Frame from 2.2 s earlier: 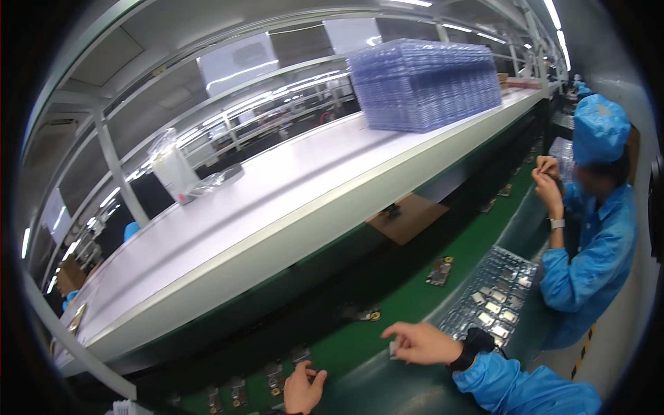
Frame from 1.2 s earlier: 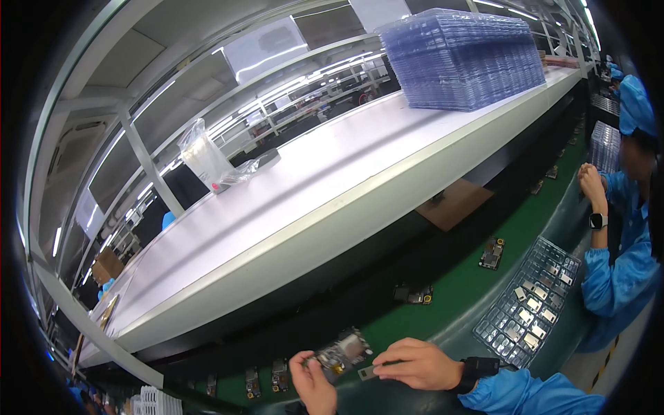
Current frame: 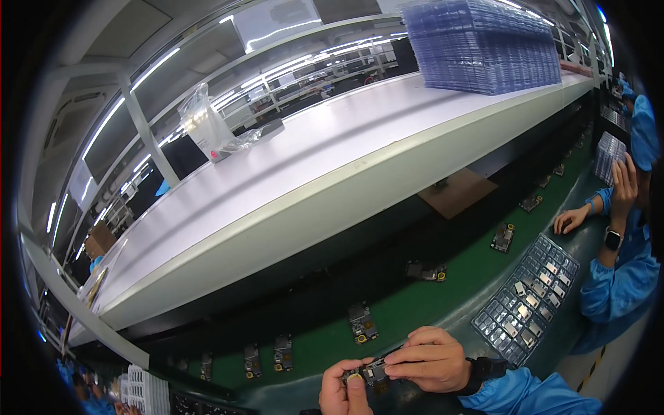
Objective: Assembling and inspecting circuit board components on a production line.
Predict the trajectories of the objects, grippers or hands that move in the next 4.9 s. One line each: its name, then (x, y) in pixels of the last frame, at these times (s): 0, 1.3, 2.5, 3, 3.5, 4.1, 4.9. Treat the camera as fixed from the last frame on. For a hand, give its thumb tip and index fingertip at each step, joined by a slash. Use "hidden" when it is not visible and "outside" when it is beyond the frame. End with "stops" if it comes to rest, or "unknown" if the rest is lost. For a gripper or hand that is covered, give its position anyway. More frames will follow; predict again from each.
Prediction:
circuit board with yellow ring: (369, 373) (413, 363) (364, 360) (390, 327) stops
circuit board with yellow ring: (252, 360) (252, 360) (252, 360) (252, 360) (252, 360) (252, 360) (306, 342)
small metal shield cover: hidden hidden hidden hidden (511, 321) (409, 353) hidden
left hand: (358, 375)/(358, 362) (380, 373)/(373, 363) (323, 354)/(304, 343) (352, 357)/(340, 342) (373, 362)/(363, 344) (398, 362)/(402, 355) (308, 351)/(291, 352)
right hand: (397, 374)/(389, 369) (397, 371)/(395, 358) (368, 352)/(366, 355) (389, 384)/(383, 376) (520, 333)/(507, 325) (419, 357)/(413, 343) (390, 362)/(383, 357)

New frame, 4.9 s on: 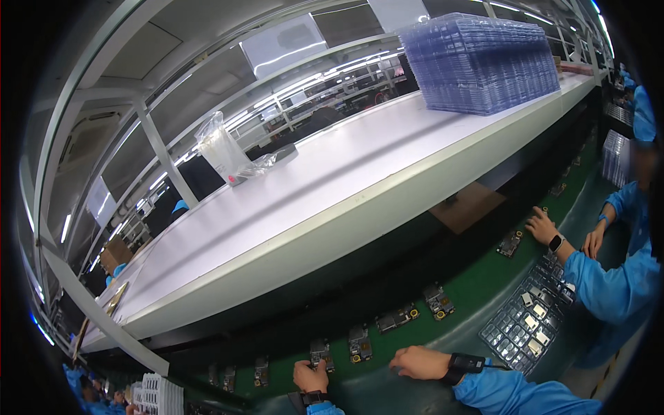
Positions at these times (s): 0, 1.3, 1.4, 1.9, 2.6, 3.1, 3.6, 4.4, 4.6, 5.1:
circuit board with yellow ring: (321, 355) (374, 360) (373, 363) (370, 368) (346, 364) (351, 361) (363, 358) (369, 407) (384, 316) (384, 316)
small metal shield cover: hidden (385, 365) (386, 364) (383, 370) (382, 374) (383, 379) (385, 376) hidden hidden hidden
left hand: (322, 364)/(306, 365) (364, 372)/(372, 365) (370, 370)/(379, 366) (366, 374)/(375, 366) (366, 379)/(370, 367) (372, 385)/(369, 376) (375, 386)/(368, 384) (357, 377)/(344, 355) (332, 369)/(324, 352) (357, 372)/(350, 352)
right hand: (401, 373)/(394, 368) (403, 371)/(396, 365) (399, 368)/(397, 360) (398, 375)/(395, 367) (399, 378)/(391, 372) (400, 386)/(393, 376) (395, 382)/(390, 369) (375, 392)/(386, 394) (373, 350)/(368, 350) (508, 332)/(502, 321)

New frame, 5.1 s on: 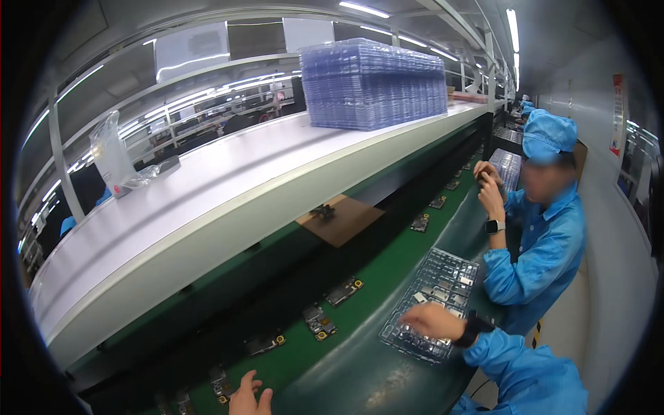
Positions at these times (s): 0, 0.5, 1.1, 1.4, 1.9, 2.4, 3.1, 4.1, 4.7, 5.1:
circuit board with yellow ring: (185, 403) (185, 403) (185, 403) (194, 397) (239, 362) (262, 376) (244, 382) (258, 386) (271, 381) (271, 382)
left hand: (268, 391)/(253, 371) (289, 390)/(275, 369) (254, 378)/(269, 385) (191, 408)/(184, 412) (224, 379)/(218, 370) (274, 394)/(272, 380) (269, 400)/(268, 385) (271, 400)/(264, 391) (281, 396)/(270, 389) (278, 394)/(268, 390)
right hand: (409, 329)/(400, 320) (413, 307)/(409, 300) (295, 383)/(291, 377) (315, 390)/(314, 386) (301, 382)/(291, 374) (308, 389)/(299, 384) (306, 391)/(293, 389) (307, 396)/(290, 395) (312, 395)/(297, 391) (307, 390)/(292, 382)

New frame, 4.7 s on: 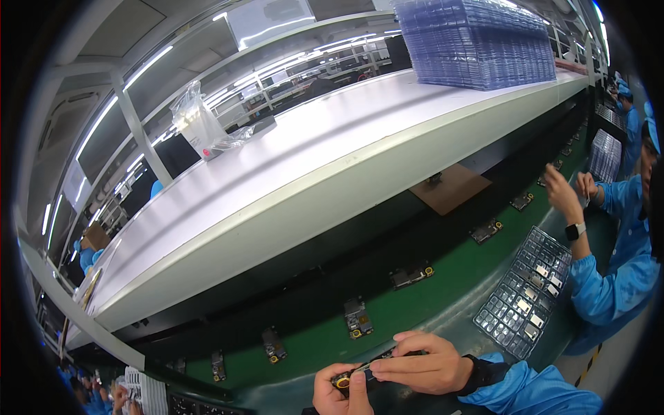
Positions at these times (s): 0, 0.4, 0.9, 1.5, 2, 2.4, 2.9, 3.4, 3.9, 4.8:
circuit board with yellow ring: (365, 372) (362, 371) (379, 365) (388, 359) (393, 339) (410, 324) (416, 324) (367, 336) (389, 311) (389, 311)
small metal shield cover: (367, 368) (365, 365) (379, 359) (383, 372) (384, 369) (382, 367) (383, 368) hidden hidden hidden
left hand: (360, 372)/(351, 364) (358, 370)/(349, 364) (378, 369)/(365, 357) (377, 380)/(360, 358) (382, 374)/(363, 352) (378, 377)/(354, 357) (374, 374)/(364, 366) (327, 347)/(309, 336) (352, 349)/(342, 339) (388, 348)/(376, 335)
right hand: (392, 375)/(378, 370) (388, 369)/(377, 360) (393, 360)/(393, 349) (399, 376)/(386, 354) (400, 371)/(388, 353) (399, 370)/(388, 357) (398, 370)/(391, 361) (368, 344)/(365, 349) (377, 373)/(371, 367) (532, 301)/(532, 295)

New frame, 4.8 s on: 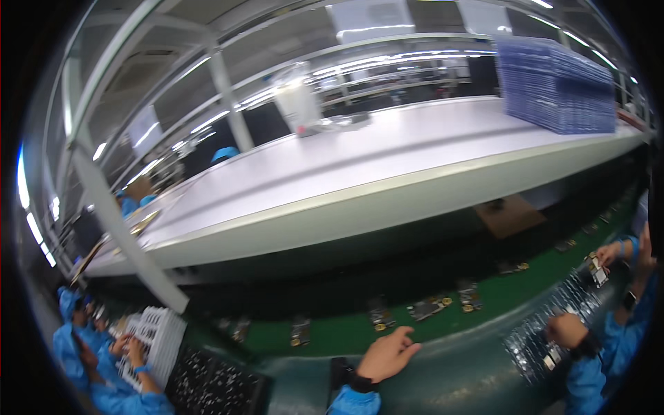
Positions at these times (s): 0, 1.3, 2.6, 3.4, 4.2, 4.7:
circuit board with yellow ring: (300, 331) (333, 318) (421, 341) (414, 348) (415, 348) (398, 377)
small metal shield cover: hidden (404, 341) (413, 351) (410, 352) (413, 346) hidden
left hand: (418, 346)/(410, 332) (316, 324)/(307, 319) (398, 359)/(395, 342) (400, 358)/(392, 344) (401, 349)/(393, 340) (393, 369)/(399, 356)
right hand: (550, 339)/(551, 333) (416, 349)/(412, 342) (432, 359)/(425, 353) (423, 362)/(422, 356) (425, 351)/(425, 339) (398, 384)/(412, 383)

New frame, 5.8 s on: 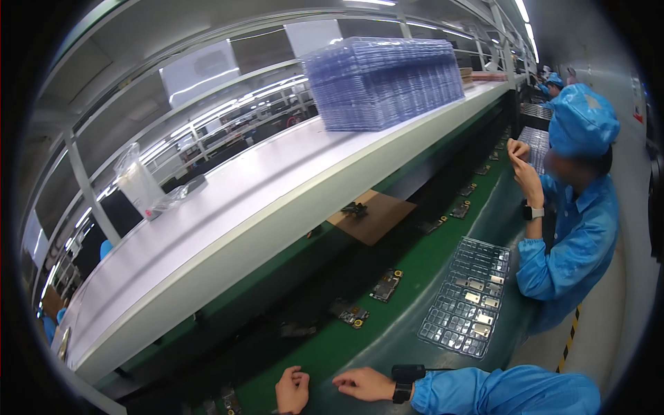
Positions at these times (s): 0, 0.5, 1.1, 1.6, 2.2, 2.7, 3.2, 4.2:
circuit board with yellow ring: (298, 329) (305, 325) (320, 336) stops
circuit board with yellow ring: (210, 408) (210, 408) (210, 408) (210, 408) (210, 408) (210, 408) (239, 393) (271, 384)
small metal shield cover: hidden hidden hidden (485, 324) (474, 327) (420, 366) (364, 394) (318, 385)
left hand: (304, 375)/(299, 369) (299, 370)/(290, 364) (294, 370)/(289, 364) (297, 369)/(293, 365) (296, 369)/(292, 365) (249, 396)/(237, 393) (251, 400)/(234, 409) (299, 394)/(304, 379)
right hand: (341, 389)/(335, 382) (316, 333)/(311, 315) (372, 389)/(354, 372) (492, 332)/(479, 324) (468, 322)/(463, 312) (354, 398)/(348, 395) (368, 396)/(362, 394) (334, 392)/(324, 386)

